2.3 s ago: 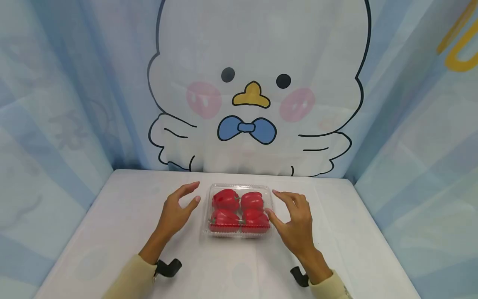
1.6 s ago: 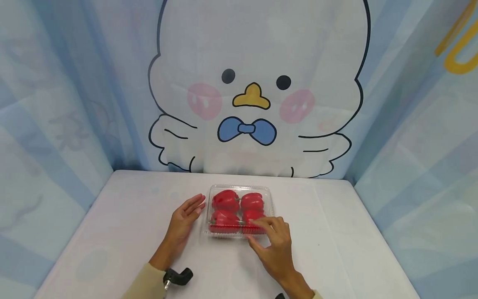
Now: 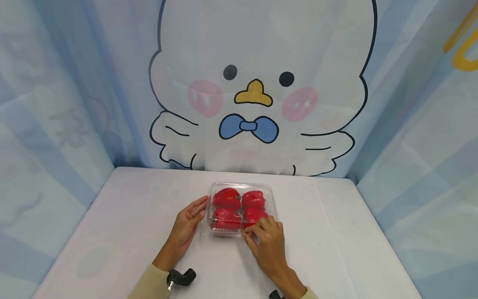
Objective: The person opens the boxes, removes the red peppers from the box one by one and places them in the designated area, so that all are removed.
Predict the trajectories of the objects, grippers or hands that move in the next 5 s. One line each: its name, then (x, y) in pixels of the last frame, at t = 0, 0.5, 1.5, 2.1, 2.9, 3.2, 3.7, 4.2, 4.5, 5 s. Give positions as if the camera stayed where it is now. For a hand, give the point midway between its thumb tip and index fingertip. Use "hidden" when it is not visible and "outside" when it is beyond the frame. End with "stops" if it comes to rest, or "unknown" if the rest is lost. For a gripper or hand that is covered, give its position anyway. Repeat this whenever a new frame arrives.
clear plastic clamshell box: (241, 209) (241, 209) (242, 208) (243, 208) (241, 202) (241, 200) (242, 197) (242, 194) stops
right hand: (244, 231) (245, 229) (248, 221) (254, 204) (261, 179) (266, 175) (271, 170) (276, 166) stops

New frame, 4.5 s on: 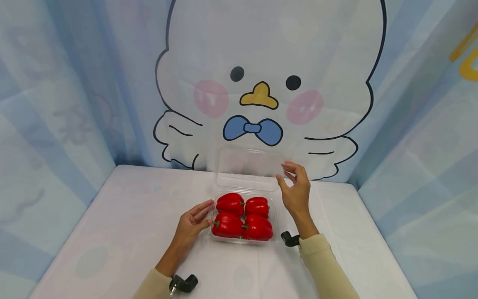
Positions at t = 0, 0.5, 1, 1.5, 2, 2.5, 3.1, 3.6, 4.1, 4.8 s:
right hand: (281, 169) (282, 169) (278, 174) (276, 177) (275, 179) (275, 179) (271, 192) (266, 207) (260, 219) (253, 223)

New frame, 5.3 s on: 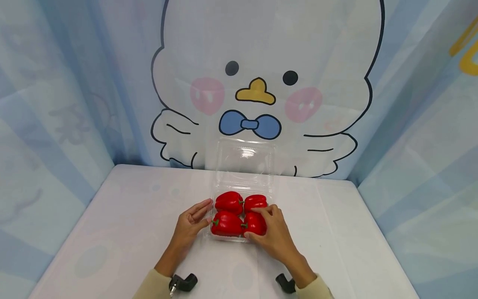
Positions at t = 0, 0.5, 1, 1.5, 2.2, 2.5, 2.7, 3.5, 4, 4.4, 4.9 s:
right hand: (249, 220) (249, 222) (251, 219) (254, 217) (259, 214) (267, 208) (272, 205) (286, 195) (292, 192) stops

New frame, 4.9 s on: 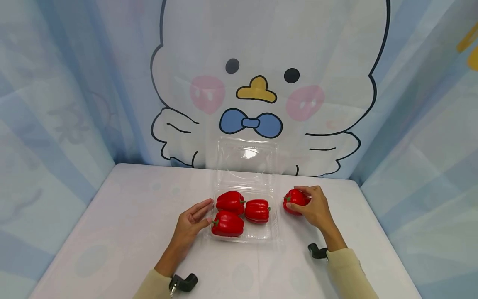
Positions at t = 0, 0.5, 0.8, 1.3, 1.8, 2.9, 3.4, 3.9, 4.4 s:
right hand: (293, 195) (291, 194) (290, 195) (290, 192) (276, 195) (254, 209) stops

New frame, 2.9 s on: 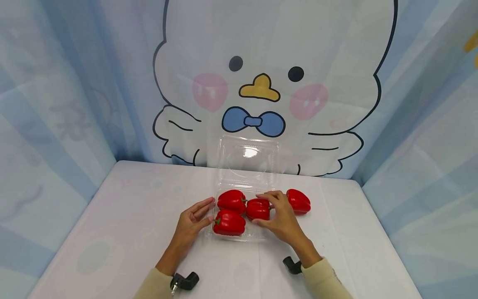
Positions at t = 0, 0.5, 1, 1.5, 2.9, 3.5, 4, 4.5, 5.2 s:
red bell pepper: (258, 209) (259, 210) (260, 209) (261, 206) (287, 197) (299, 197) (306, 203) (308, 211) (307, 223)
right hand: (256, 208) (257, 209) (257, 209) (258, 205) (284, 194) (296, 194) (301, 200) (306, 207) (305, 219)

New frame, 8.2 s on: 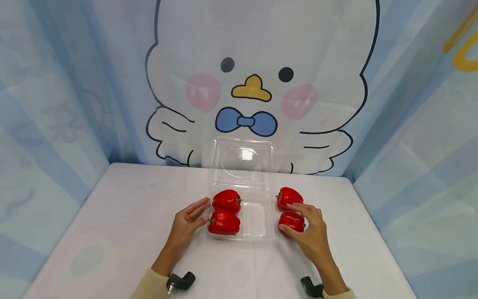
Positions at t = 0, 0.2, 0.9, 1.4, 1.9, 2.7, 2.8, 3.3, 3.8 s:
right hand: (286, 215) (278, 213) (254, 214) (236, 216) (224, 218) (220, 217) (221, 217) (222, 217) (225, 215)

